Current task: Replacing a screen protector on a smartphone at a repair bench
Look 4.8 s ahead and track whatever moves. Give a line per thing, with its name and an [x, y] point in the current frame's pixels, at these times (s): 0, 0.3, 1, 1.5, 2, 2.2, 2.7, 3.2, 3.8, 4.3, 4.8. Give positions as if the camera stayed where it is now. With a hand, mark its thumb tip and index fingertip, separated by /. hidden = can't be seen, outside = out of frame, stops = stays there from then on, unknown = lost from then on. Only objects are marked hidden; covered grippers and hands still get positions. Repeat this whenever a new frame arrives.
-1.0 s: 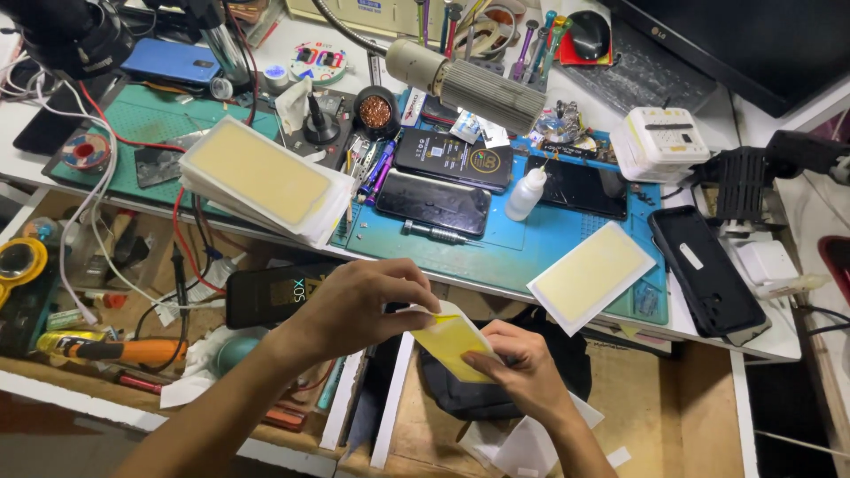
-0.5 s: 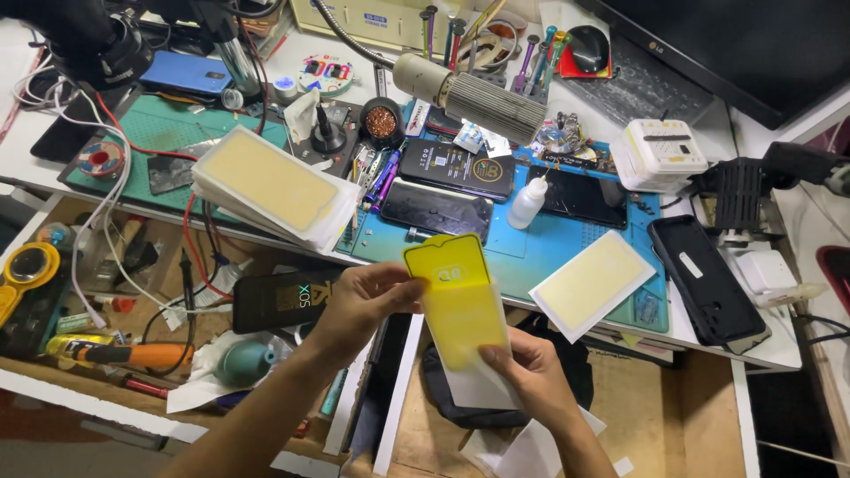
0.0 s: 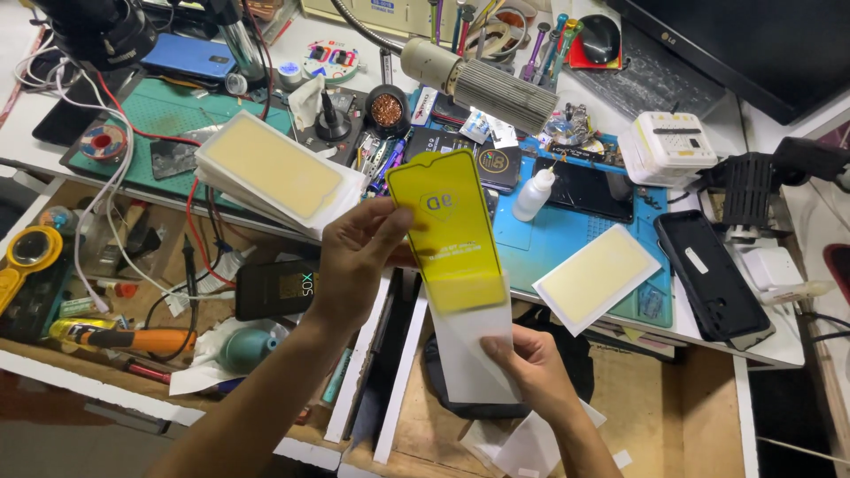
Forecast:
yellow glass screen protector: [449, 231] [442, 209] [448, 194] [476, 272] [533, 306] [580, 277] [609, 266] [611, 278] [611, 278] [611, 278] hidden
translucent white protector sleeve: [474, 339] [475, 343] [475, 343] [479, 333] [532, 304] [581, 274] [609, 266] [611, 278] [611, 278] [611, 278] hidden
pale yellow screen protector in sleeve: [270, 165] [270, 165] [270, 165] [270, 165] [270, 165] [270, 165] [270, 165] [275, 169] [499, 343] [543, 316] [602, 284]
left hand: [407, 215]/[416, 215] [397, 192]/[410, 192] [401, 177]/[412, 173] [443, 250]/[431, 193] [499, 319]/[491, 241] [547, 299]/[561, 278] [632, 332]/[618, 282] [261, 203]/[295, 181] [482, 323]/[496, 308] [490, 331]/[496, 312] [556, 261]/[551, 235]
right hand: [489, 342]/[471, 337] [487, 344]/[469, 339] [488, 345]/[473, 342] [492, 339]/[475, 333] [540, 308]/[529, 301] [621, 295]/[635, 284] [670, 329]/[712, 309] [611, 313]/[636, 290] [536, 333]/[500, 324] [576, 299]/[550, 302] [677, 331]/[731, 316]

